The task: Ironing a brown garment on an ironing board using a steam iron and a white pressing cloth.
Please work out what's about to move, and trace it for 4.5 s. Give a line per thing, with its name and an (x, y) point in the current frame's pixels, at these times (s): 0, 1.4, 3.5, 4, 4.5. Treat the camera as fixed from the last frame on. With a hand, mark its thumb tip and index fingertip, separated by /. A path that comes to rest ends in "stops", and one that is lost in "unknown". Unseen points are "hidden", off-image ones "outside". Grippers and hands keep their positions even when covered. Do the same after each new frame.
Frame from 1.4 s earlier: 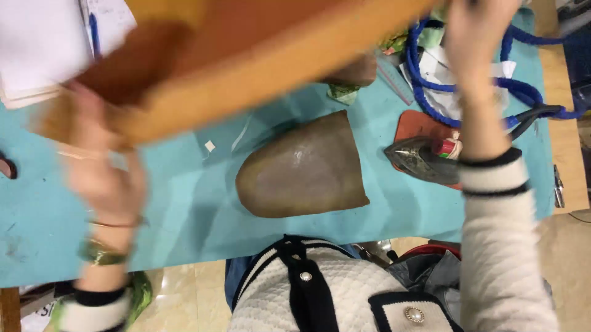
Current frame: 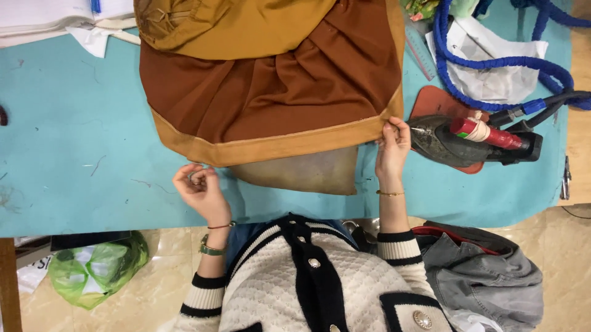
brown and mustard garment: (272, 65) (269, 64) (286, 61) (283, 72) (283, 72)
white pressing cloth: (487, 66) (487, 66) (487, 66) (366, 157) (328, 253)
left hand: (212, 169)/(191, 168) (207, 170)/(211, 154) (372, 167)/(367, 149) (356, 224)/(326, 167) (301, 201)/(301, 196)
right hand: (386, 125)/(391, 119) (339, 138)/(338, 114) unknown

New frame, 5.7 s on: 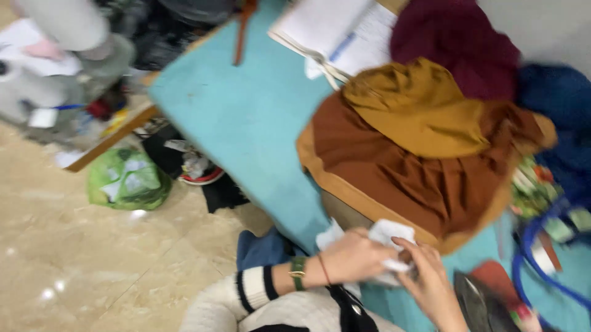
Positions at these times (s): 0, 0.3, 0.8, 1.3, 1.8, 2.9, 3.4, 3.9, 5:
white pressing cloth: (383, 244) (391, 254) (427, 196) (391, 203) (394, 205) (396, 194) stops
steam iron with red handle and blue hose: (494, 314) (494, 314) (494, 314) (494, 314) (494, 314) (442, 269) (388, 205) (425, 243) (443, 231)
left hand: (384, 263)/(387, 257) (355, 216)/(366, 213) (369, 193)/(364, 199) (365, 273)/(368, 254) (382, 225)/(388, 199) (363, 209)/(364, 184) (324, 191)/(323, 172) (357, 215)/(354, 191) (407, 238)/(400, 202)
right hand: (394, 274)/(399, 242) (456, 262)/(461, 254) (514, 257)/(507, 255) (426, 275)/(434, 254) (403, 255)/(416, 234) (424, 263)/(443, 245) (351, 191)/(372, 185) (390, 226)/(416, 225) (418, 241)/(431, 226)

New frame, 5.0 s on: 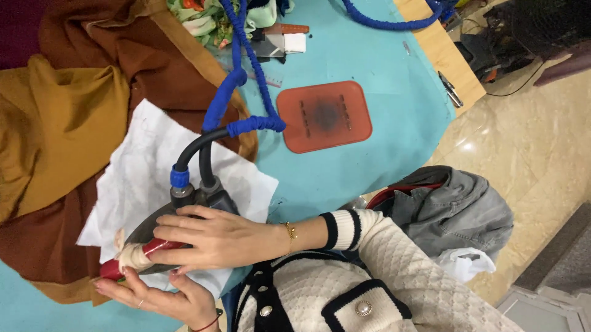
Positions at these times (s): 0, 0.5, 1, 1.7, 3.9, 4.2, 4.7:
steam iron with red handle and blue hose: (166, 240) (157, 247) (187, 243) (138, 271) (146, 274) (168, 265) (204, 232)
left hand: (173, 273)/(124, 269) (136, 305)/(107, 301) (169, 279)/(132, 277) (155, 298)/(123, 298) (245, 279)/(236, 277) (199, 298)/(192, 294) (177, 279)/(141, 273)
right hand: (172, 273)/(156, 253) (126, 297)/(98, 257) (178, 268)/(156, 239) (128, 298)/(108, 265) (124, 286)/(103, 261) (153, 284)/(138, 252) (185, 245)/(190, 217)

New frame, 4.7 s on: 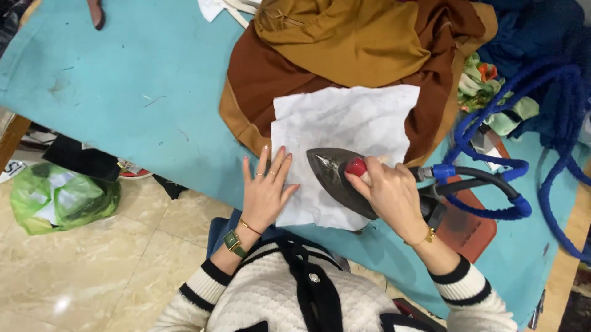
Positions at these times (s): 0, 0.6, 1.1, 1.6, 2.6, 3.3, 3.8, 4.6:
steam iron with red handle and blue hose: (371, 187) (336, 157) (389, 188) (355, 169) (341, 167) (359, 179) stops
left hand: (300, 184)/(291, 155) (292, 172)/(282, 165) (320, 187)/(314, 155) (299, 176)/(288, 156) (288, 174)/(285, 169) (306, 190)/(294, 158) stops
right hand: (347, 178)/(368, 168) (301, 153)/(322, 138) (366, 179)/(385, 169) (320, 162)/(339, 148) (304, 163)/(322, 144) (327, 167)/(348, 152) stops

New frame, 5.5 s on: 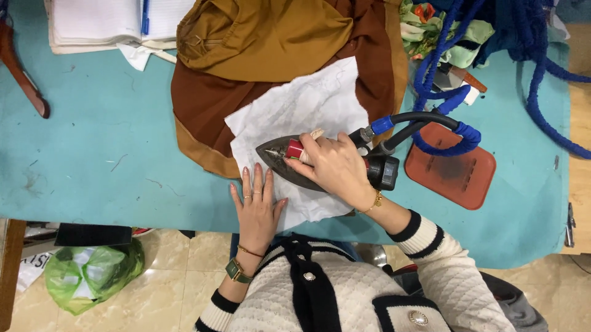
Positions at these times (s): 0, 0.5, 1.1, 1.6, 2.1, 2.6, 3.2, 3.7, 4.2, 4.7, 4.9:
steam iron with red handle and blue hose: (326, 163) (324, 164) (324, 166) (324, 165) (322, 166) (322, 164) (319, 163) (302, 157) (352, 162) (294, 159) (276, 156)
left hand: (287, 199)/(271, 171) (284, 201)/(271, 172) (283, 202)/(270, 173) (283, 202)/(270, 173) (282, 203)/(270, 174) (281, 204)/(270, 173) (271, 203)/(251, 174) (262, 183)/(242, 163) (298, 189)/(282, 163) (269, 188)/(245, 170) (262, 189)/(236, 173)
right hand: (289, 163)/(305, 142) (289, 162)/(305, 142) (290, 163)/(304, 142) (290, 164)/(303, 143) (289, 163)/(303, 143) (289, 163)/(304, 142) (278, 164)/(299, 147) (258, 164)/(278, 147) (317, 166)/(337, 153) (250, 172)/(268, 151) (230, 169)/(249, 148)

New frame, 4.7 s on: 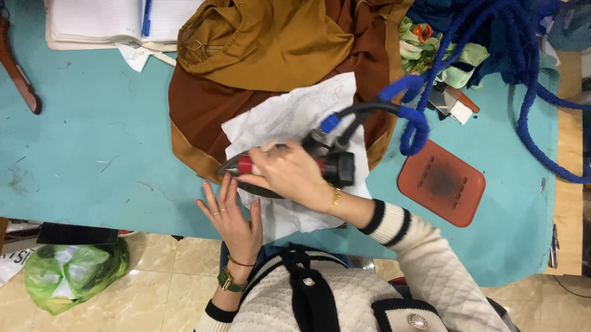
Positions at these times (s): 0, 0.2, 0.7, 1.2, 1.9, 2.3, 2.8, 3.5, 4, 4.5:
steam iron with red handle and blue hose: (286, 171) (268, 166) (320, 173) (336, 171) (297, 172) (272, 165) (303, 174) (323, 182) (303, 170) (309, 179)
left hand: (260, 197)/(236, 178) (252, 198)/(227, 181) (279, 192)/(256, 170) (293, 199)/(274, 170) (262, 201)/(236, 179) (255, 199)/(227, 180) (256, 198)/(229, 177) (260, 195)/(238, 176) (260, 198)/(237, 179) (246, 200)/(226, 183)
right hand: (241, 181)/(260, 160) (221, 177)/(242, 157) (280, 180)/(301, 163) (300, 171)/(322, 157) (252, 180)/(273, 160) (224, 178)/(245, 154) (257, 187)/(286, 162) (283, 193)/(304, 173) (261, 180)/(281, 159) (270, 195)/(291, 173)

